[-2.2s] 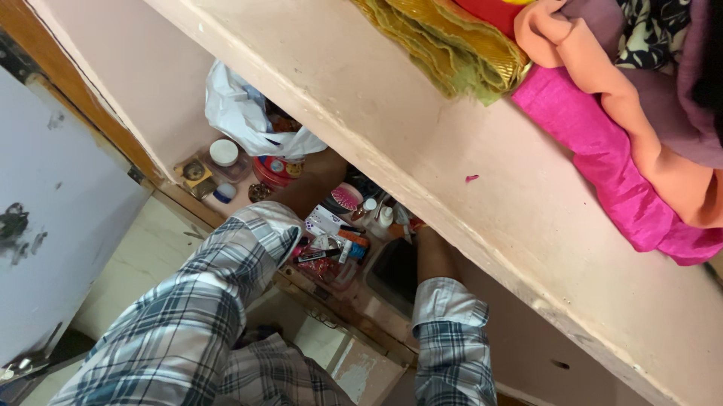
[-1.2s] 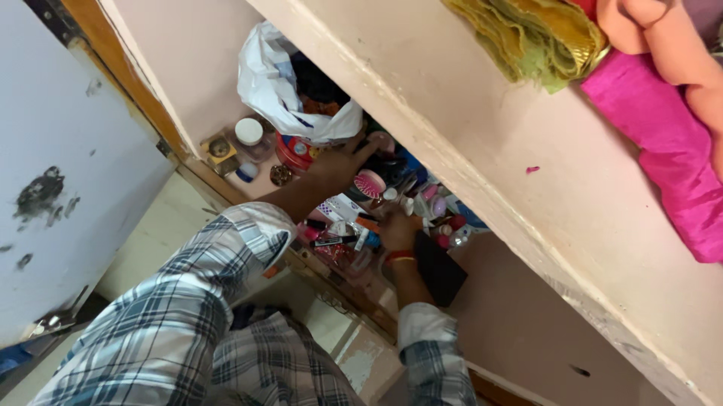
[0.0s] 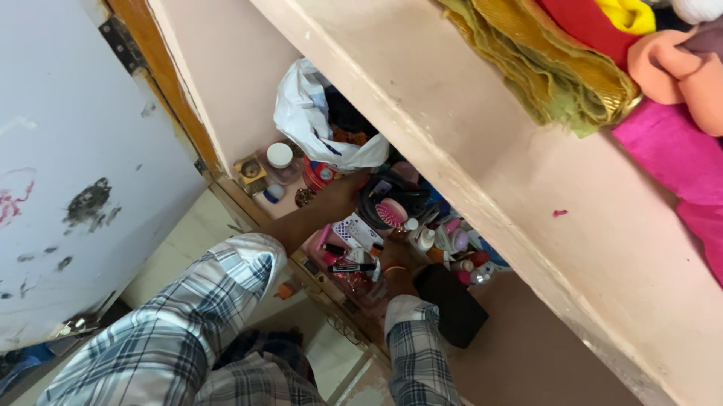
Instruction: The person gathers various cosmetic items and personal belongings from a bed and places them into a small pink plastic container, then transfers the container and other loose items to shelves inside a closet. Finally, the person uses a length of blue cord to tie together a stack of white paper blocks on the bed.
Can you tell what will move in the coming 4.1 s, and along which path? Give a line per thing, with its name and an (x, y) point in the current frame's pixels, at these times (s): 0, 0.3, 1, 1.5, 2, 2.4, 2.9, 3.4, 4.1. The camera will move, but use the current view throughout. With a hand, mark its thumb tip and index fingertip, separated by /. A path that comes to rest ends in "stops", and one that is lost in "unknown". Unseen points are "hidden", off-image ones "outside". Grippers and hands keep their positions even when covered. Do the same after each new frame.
left hand: (356, 192)/(371, 164) (359, 191)/(373, 164) (373, 194)/(385, 166) (360, 200)/(371, 178) (341, 211)/(349, 194) (275, 251)/(282, 233) (225, 281)/(229, 262) (198, 300)/(202, 281) (194, 294)/(197, 276)
right hand: (384, 245)/(392, 232) (376, 244)/(393, 227) (362, 251)/(362, 242) (363, 255)/(364, 246) (396, 243)/(401, 241) (365, 252)/(364, 249) (346, 251)/(351, 245) (320, 221)/(322, 213) (292, 202)/(295, 184)

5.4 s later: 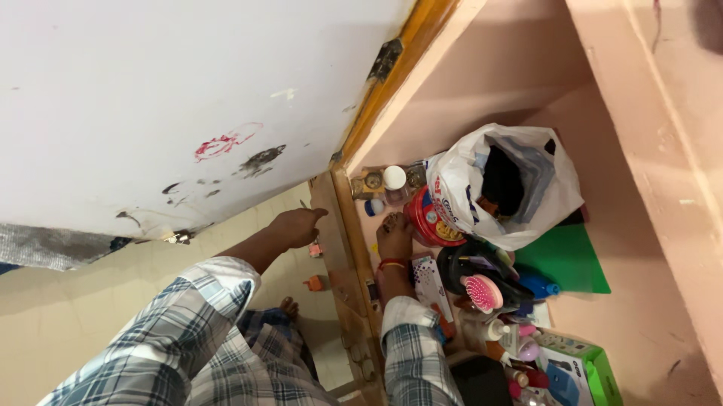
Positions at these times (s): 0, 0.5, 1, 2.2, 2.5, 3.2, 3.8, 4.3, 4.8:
small blue-lidded jar: (374, 208) (374, 208) (374, 208) (374, 208) (374, 208) (374, 208) (365, 208) (383, 222) (373, 208)
brown beaded hair band: (393, 221) (395, 197) (399, 198) (394, 199) (392, 197) (389, 183) stops
left hand: (314, 235)/(324, 212) (307, 240)/(316, 220) (305, 241)/(319, 230) (290, 248)/(310, 238) (288, 248)/(307, 239) (292, 249)/(311, 240) (291, 249)/(308, 240) (295, 252)/(312, 244) (292, 257)/(308, 247)
right hand: (382, 225)/(398, 210) (388, 204)/(409, 185) (398, 213)/(405, 209) (374, 202)/(403, 187) (377, 194)/(405, 191) (384, 196)/(391, 192) (372, 219)/(367, 203) (379, 225)/(386, 213) (365, 206)/(379, 207)

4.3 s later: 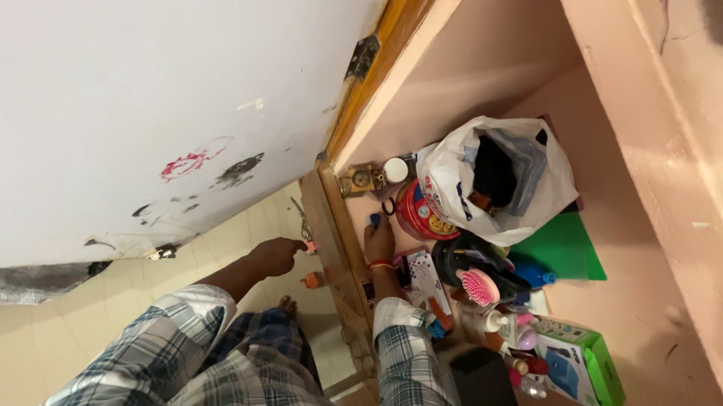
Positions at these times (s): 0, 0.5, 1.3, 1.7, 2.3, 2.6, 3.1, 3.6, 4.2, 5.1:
small blue-lidded jar: (375, 220) (364, 206) (361, 198) (361, 198) (361, 198) (361, 198) hidden hidden hidden hidden
black hair tie: (387, 206) (387, 206) (411, 258) hidden hidden hidden hidden hidden hidden hidden
left hand: (286, 258)/(304, 248) (283, 264)/(300, 252) (280, 266)/(298, 255) (280, 271)/(300, 258) (239, 287)/(254, 269) (202, 285)/(217, 263) outside outside outside outside
right hand: (371, 223)/(378, 210) (355, 205)/(370, 205) (407, 266)/(414, 266) (391, 266)/(390, 261) (366, 246)/(368, 236) (315, 237)/(318, 224) (89, 317)/(76, 277) outside outside outside

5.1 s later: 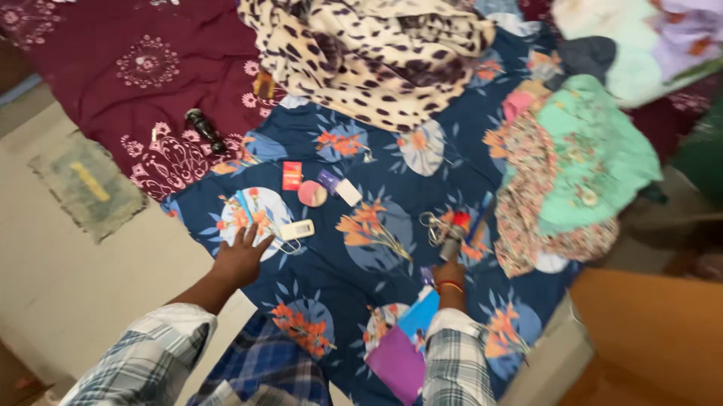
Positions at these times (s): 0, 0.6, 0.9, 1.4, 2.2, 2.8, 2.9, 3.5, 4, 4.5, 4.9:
black hair trimmer: (206, 131) (206, 131) (206, 131) (206, 131) (206, 131) (196, 140) (199, 140) (178, 119) outside outside outside
grey spray bottle: (451, 245) (436, 227) (355, 247) (224, 194) (152, 174) (139, 178) (137, 179) (185, 105) (281, 314) outside outside
bunch of metal key rings: (433, 227) (431, 221) (385, 227) (384, 232) (384, 232) (384, 232) (384, 232) hidden hidden hidden hidden
left hand: (251, 266)/(271, 237) (269, 258)/(282, 235) (283, 251)/(289, 230) (234, 189)/(232, 178) (158, 180)/(159, 168) (143, 179)/(138, 163) (143, 184)/(138, 173) (187, 134)/(203, 112) (296, 335)/(333, 318) outside outside
right hand: (432, 263)/(449, 255) (416, 226)/(433, 216) (362, 227)/(357, 231) (251, 229)/(256, 220) (302, 173)/(306, 171) (197, 163)/(214, 150) (199, 168)/(216, 160) (177, 156)/(205, 134) outside/(278, 405) outside outside

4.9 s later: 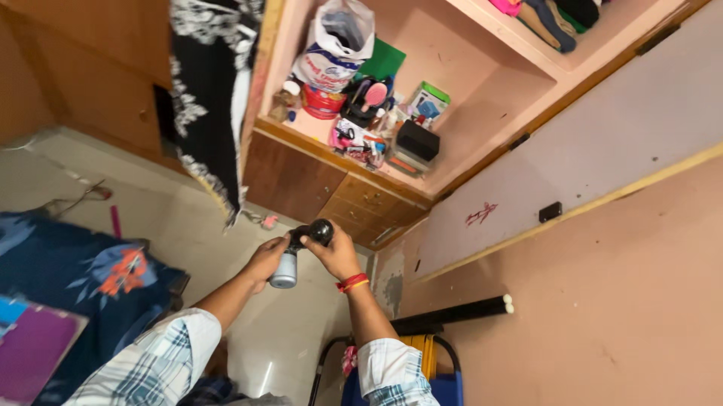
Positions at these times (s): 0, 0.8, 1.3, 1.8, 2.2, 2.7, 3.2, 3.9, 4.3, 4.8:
black hair trimmer: (311, 235) (355, 84) (326, 65) (333, 58) (333, 58) (333, 58) (333, 58) (322, 80) (311, 95) (307, 102)
grey spray bottle: (285, 266) (307, 152) (293, 122) (298, 110) (297, 116) (296, 116) (284, 125) (272, 133) stops
left hand: (287, 237)/(295, 243) (311, 139)/(297, 126) (298, 114)/(288, 106) (301, 102)/(294, 100) (299, 109)/(289, 103) (299, 111)/(288, 101) (285, 114)/(276, 109) (275, 121)/(263, 118) stops
right hand: (304, 240)/(314, 226) (344, 115)/(350, 103) (312, 99)/(316, 88) (320, 96)/(318, 94) (346, 110)/(341, 108) (358, 124)/(355, 118) (326, 121)/(321, 112) (310, 111)/(312, 96) (304, 112)/(308, 103) (299, 122)/(292, 110)

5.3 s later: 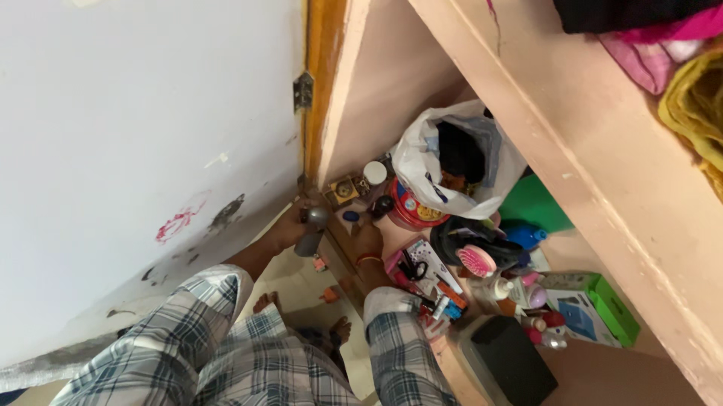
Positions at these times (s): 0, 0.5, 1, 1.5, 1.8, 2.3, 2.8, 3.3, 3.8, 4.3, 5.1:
grey spray bottle: (312, 231) (382, 234) (392, 221) (392, 222) (392, 222) (392, 222) (392, 222) (392, 222) (392, 222) (392, 222) hidden
left hand: (317, 227)/(317, 205) (341, 236)/(354, 221) (292, 254)/(301, 245) (314, 256)/(319, 232) (304, 261)/(311, 238) (299, 263)/(306, 241) (306, 259)/(317, 243) (329, 241)/(337, 219) (307, 256)/(303, 224) (266, 286)/(259, 250) outside/(59, 402)
right hand: (353, 225)/(361, 215) (384, 239)/(389, 219) (393, 231)/(404, 210) (367, 244)/(373, 223) (362, 227)/(360, 211) (359, 223)/(357, 220) (366, 242)/(369, 242) (403, 252)/(403, 249) (368, 256)/(367, 251) (319, 263)/(318, 251) (152, 375)/(141, 351)

